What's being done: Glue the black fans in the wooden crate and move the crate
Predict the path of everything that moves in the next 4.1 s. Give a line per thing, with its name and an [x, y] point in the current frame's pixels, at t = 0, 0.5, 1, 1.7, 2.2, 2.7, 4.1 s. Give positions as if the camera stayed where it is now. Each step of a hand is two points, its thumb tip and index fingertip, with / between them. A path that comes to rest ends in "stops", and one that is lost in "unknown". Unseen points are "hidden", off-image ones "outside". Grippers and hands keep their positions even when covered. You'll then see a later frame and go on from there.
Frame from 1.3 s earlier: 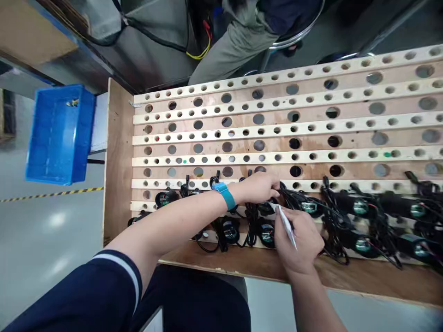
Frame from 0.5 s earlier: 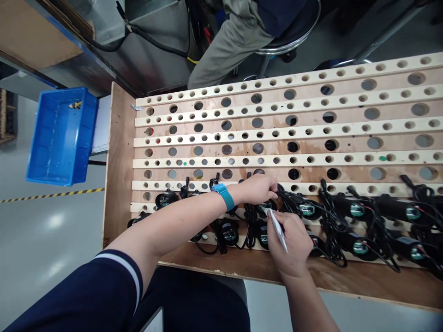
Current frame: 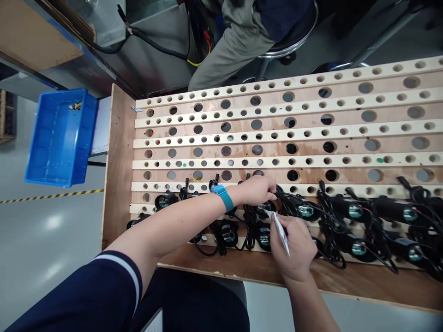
white glue tube: [281, 233] [306, 248] [364, 331] hidden hidden outside outside
wooden crate with perforated slats: [284, 179] [284, 179] [284, 179] [284, 179] [284, 179] [284, 179] [321, 188]
left hand: [275, 198]/[273, 197] [276, 200]/[273, 199] outside/[295, 321] unknown
right hand: [273, 222]/[274, 219] [285, 228]/[287, 229] outside/[321, 303] unknown

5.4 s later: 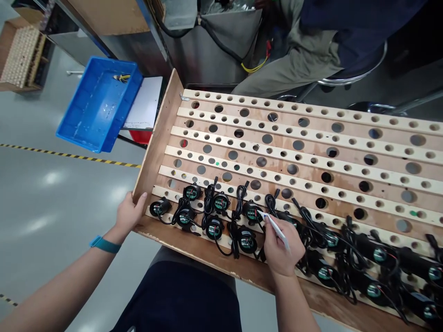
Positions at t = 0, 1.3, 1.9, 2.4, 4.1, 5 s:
white glue tube: [278, 231] [266, 230] [264, 231] [263, 229] [351, 331] [271, 236]
wooden crate with perforated slats: [298, 198] [291, 188] [291, 188] [289, 187] [304, 198] [304, 198]
left hand: [146, 194]/[139, 195] [146, 193]/[139, 196] [145, 193]/[139, 196] [145, 194]/[139, 196] [263, 220]/[267, 216] [270, 214]/[268, 213]
right hand: [266, 223]/[267, 219] [257, 221]/[256, 217] [255, 220]/[255, 217] [255, 219]/[254, 217] [317, 296]/[323, 289] [265, 223]/[265, 222]

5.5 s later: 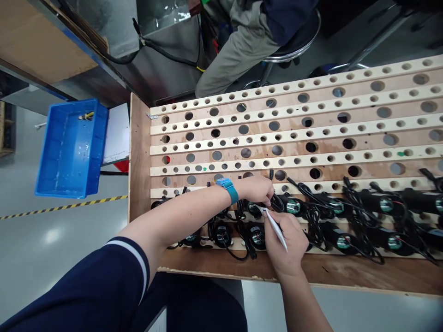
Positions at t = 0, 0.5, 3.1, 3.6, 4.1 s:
white glue tube: [276, 230] [269, 230] hidden outside outside

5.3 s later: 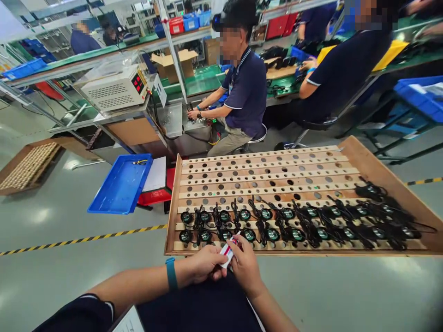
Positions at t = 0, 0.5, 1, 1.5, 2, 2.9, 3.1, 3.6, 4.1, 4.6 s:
white glue tube: [228, 252] [259, 234] [252, 233] [244, 224] [233, 216] [228, 215] stops
left hand: [230, 258]/[228, 262] [222, 217]/[227, 217] [227, 212]/[228, 217] [226, 209]/[226, 212] [225, 210]/[226, 211] stops
right hand: [232, 251]/[227, 240] [254, 227]/[253, 230] [245, 226]/[245, 229] [234, 218]/[237, 220] [227, 213]/[228, 212] [225, 213]/[224, 210] [224, 214]/[223, 211] stops

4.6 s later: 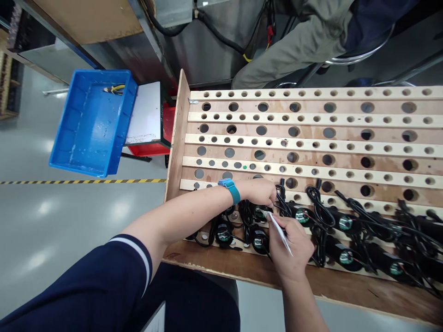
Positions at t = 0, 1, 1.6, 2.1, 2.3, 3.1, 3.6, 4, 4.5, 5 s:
white glue tube: [280, 234] [280, 239] [279, 237] [292, 244] [330, 275] [268, 248] [238, 220] [235, 219] [229, 225] [226, 222]
left hand: [271, 206]/[267, 207] [271, 207]/[269, 207] [272, 207]/[266, 206] [272, 207]/[266, 206] [252, 196]/[250, 198] [230, 201]/[229, 203] [229, 198]/[226, 200] stops
right hand: [268, 219]/[269, 216] [268, 224]/[269, 222] [271, 225]/[271, 222] [279, 231]/[283, 231] [296, 245]/[300, 247] [246, 228]/[251, 231] [231, 210]/[230, 208] [230, 209]/[228, 208] [224, 214]/[223, 214] [221, 212]/[220, 212]

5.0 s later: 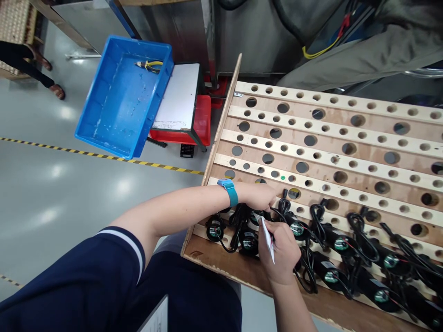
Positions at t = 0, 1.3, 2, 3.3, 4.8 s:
white glue tube: [268, 240] [333, 284] [264, 265] [246, 271] [270, 244]
left hand: [268, 211]/[266, 211] [269, 216]/[263, 214] [280, 261]/[280, 271] [262, 275]/[241, 300] [268, 212]/[264, 214]
right hand: [261, 226]/[262, 227] [317, 267]/[310, 259] [268, 284]/[256, 279] [247, 262]/[252, 250] [260, 231]/[261, 229]

